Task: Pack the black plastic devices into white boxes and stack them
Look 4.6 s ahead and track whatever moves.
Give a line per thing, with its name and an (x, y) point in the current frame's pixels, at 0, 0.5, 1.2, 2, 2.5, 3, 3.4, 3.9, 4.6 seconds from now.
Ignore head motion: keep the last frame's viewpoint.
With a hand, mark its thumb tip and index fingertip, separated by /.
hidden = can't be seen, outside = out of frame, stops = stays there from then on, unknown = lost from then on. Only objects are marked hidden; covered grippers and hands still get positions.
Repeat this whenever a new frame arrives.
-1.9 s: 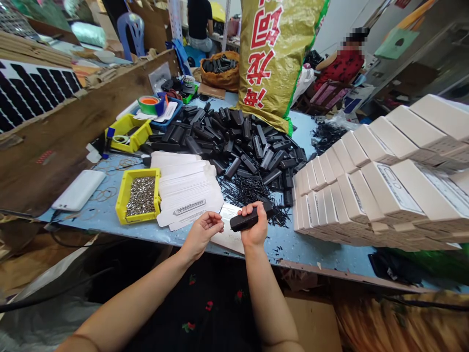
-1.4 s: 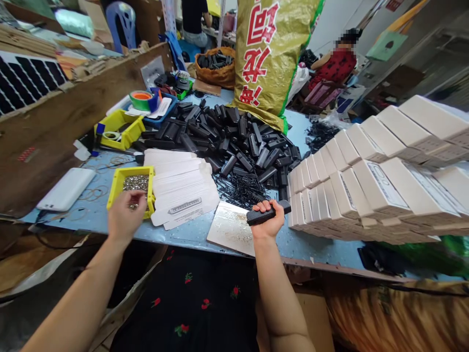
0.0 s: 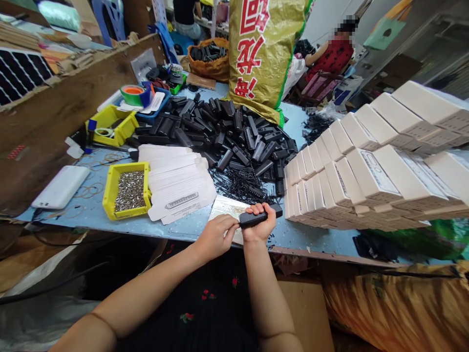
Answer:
black plastic device: (260, 215) (259, 219) (259, 218) (264, 213) (264, 215) (263, 219) (265, 218) (260, 220) (271, 226)
left hand: (237, 225)/(241, 230) (234, 226)/(238, 230) (235, 224)/(240, 224) (241, 223)/(242, 223) (240, 224)/(242, 227) (239, 225)/(242, 229) (238, 226)/(240, 222) (230, 239)/(231, 230) (247, 232)/(247, 234)
right hand: (266, 205)/(266, 211) (262, 208)/(263, 213) (262, 210)/(263, 213) (266, 204)/(268, 209) (265, 206)/(268, 209) (265, 210)/(266, 215) (266, 208)/(268, 213) (256, 216)/(261, 218) (270, 219)/(273, 219)

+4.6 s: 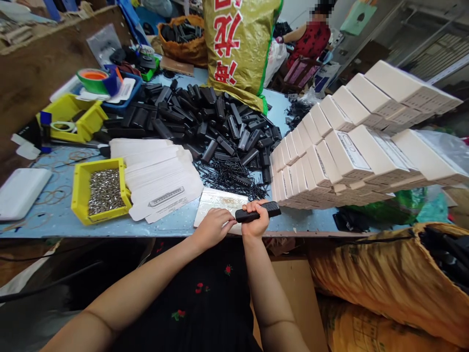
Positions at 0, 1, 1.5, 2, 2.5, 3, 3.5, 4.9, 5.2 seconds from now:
black plastic device: (258, 212) (258, 211) (245, 208) (260, 209) (255, 211) (256, 211) (267, 197) (240, 208) (234, 209)
left hand: (236, 221)/(236, 223) (233, 220)/(235, 214) (224, 233)/(221, 224) (230, 224)/(229, 221) (235, 221)/(235, 225) (234, 220)/(236, 223) (226, 232)/(224, 225) (176, 208)/(172, 192) (167, 208)/(166, 193)
right hand: (257, 205)/(260, 206) (257, 204)/(260, 206) (238, 206)/(242, 208) (258, 202)/(262, 203) (254, 203)/(258, 206) (254, 204)/(257, 207) (255, 196)/(266, 190) (238, 197)/(248, 190) (237, 199)/(243, 193)

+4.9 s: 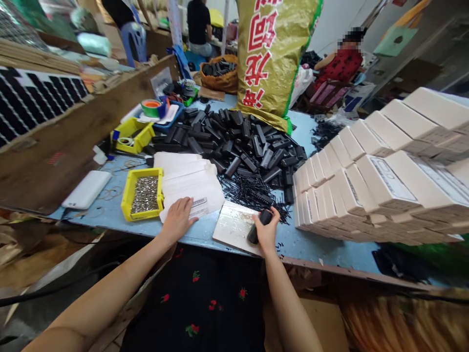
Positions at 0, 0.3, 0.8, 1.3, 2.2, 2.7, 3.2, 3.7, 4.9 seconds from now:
black plastic device: (259, 226) (253, 226) (253, 225) (253, 225) (253, 225) (252, 230) (240, 224) (211, 219) hidden
white cardboard box: (192, 202) (189, 203) (201, 242) (204, 255) (208, 249) (198, 249) (218, 224) (209, 218) (271, 223)
left hand: (198, 218)/(197, 202) (191, 216)/(192, 202) (212, 249)/(218, 231) (220, 259)/(220, 228) (226, 248)/(226, 209) (204, 223)/(206, 210) (210, 227)/(210, 220) (216, 228)/(212, 206) (195, 206)/(188, 185)
right hand: (258, 215)/(269, 208) (257, 216)/(263, 210) (211, 236)/(211, 223) (229, 229)/(220, 218) (227, 240)/(225, 225) (256, 233)/(241, 227) (222, 235)/(239, 217) (256, 196)/(255, 196) (266, 243)/(284, 211)

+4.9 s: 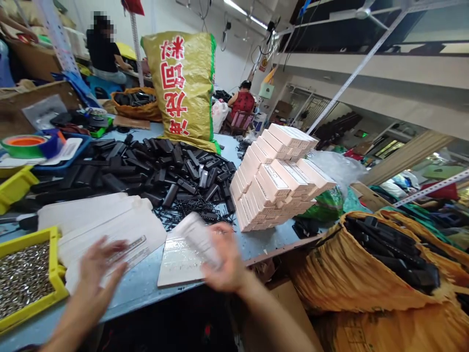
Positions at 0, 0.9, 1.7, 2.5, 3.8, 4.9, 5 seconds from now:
black plastic device: hidden hidden (194, 240) (196, 241) (199, 261) (192, 241) (193, 242)
left hand: (122, 258)/(108, 234) (50, 270)/(50, 270) (170, 256)/(167, 255) (178, 256)/(167, 260) (48, 284)/(54, 282) (173, 261)/(163, 261) (174, 262)/(162, 265)
right hand: (208, 262)/(214, 225) (214, 198)/(207, 194) (201, 233)/(203, 229) (210, 225)/(209, 227) (198, 246)/(201, 246) (203, 227)/(202, 228) (204, 227)/(203, 229)

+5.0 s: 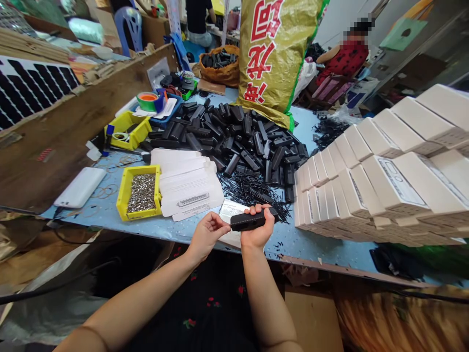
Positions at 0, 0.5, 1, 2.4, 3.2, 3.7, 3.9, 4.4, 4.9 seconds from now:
black plastic device: (254, 219) (247, 226) (232, 229) (253, 218) (250, 223) (256, 221) (256, 221) (256, 221) (251, 225)
white cardboard box: (192, 198) (192, 198) (192, 198) (192, 198) (197, 210) (208, 237) (212, 248) (208, 244) (197, 248)
left hand: (231, 228)/(220, 225) (219, 225)/(213, 223) (127, 144)/(121, 134) (231, 227)/(224, 223) (205, 213)/(207, 208) (213, 253)/(217, 215) (224, 254)/(229, 222) (225, 245)/(223, 202) (210, 227)/(208, 207)
right hand: (266, 209)/(264, 210) (265, 216)/(264, 218) (237, 216)/(239, 217) (265, 208)/(264, 208) (244, 213)/(251, 202) (224, 240)/(226, 241) (235, 226)/(226, 216) (224, 236)/(218, 219) (244, 235)/(230, 226)

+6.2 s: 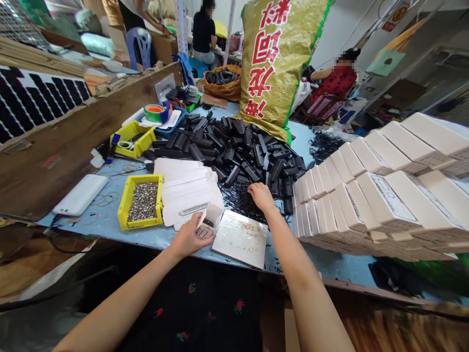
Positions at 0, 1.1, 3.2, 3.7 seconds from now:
white cardboard box: (208, 222) (214, 224) outside outside
left hand: (212, 235)/(206, 218) (214, 236)/(210, 209) (437, 217)/(418, 209) (468, 232)/(439, 189)
right hand: (249, 189)/(247, 191) (224, 217)/(220, 216) outside outside

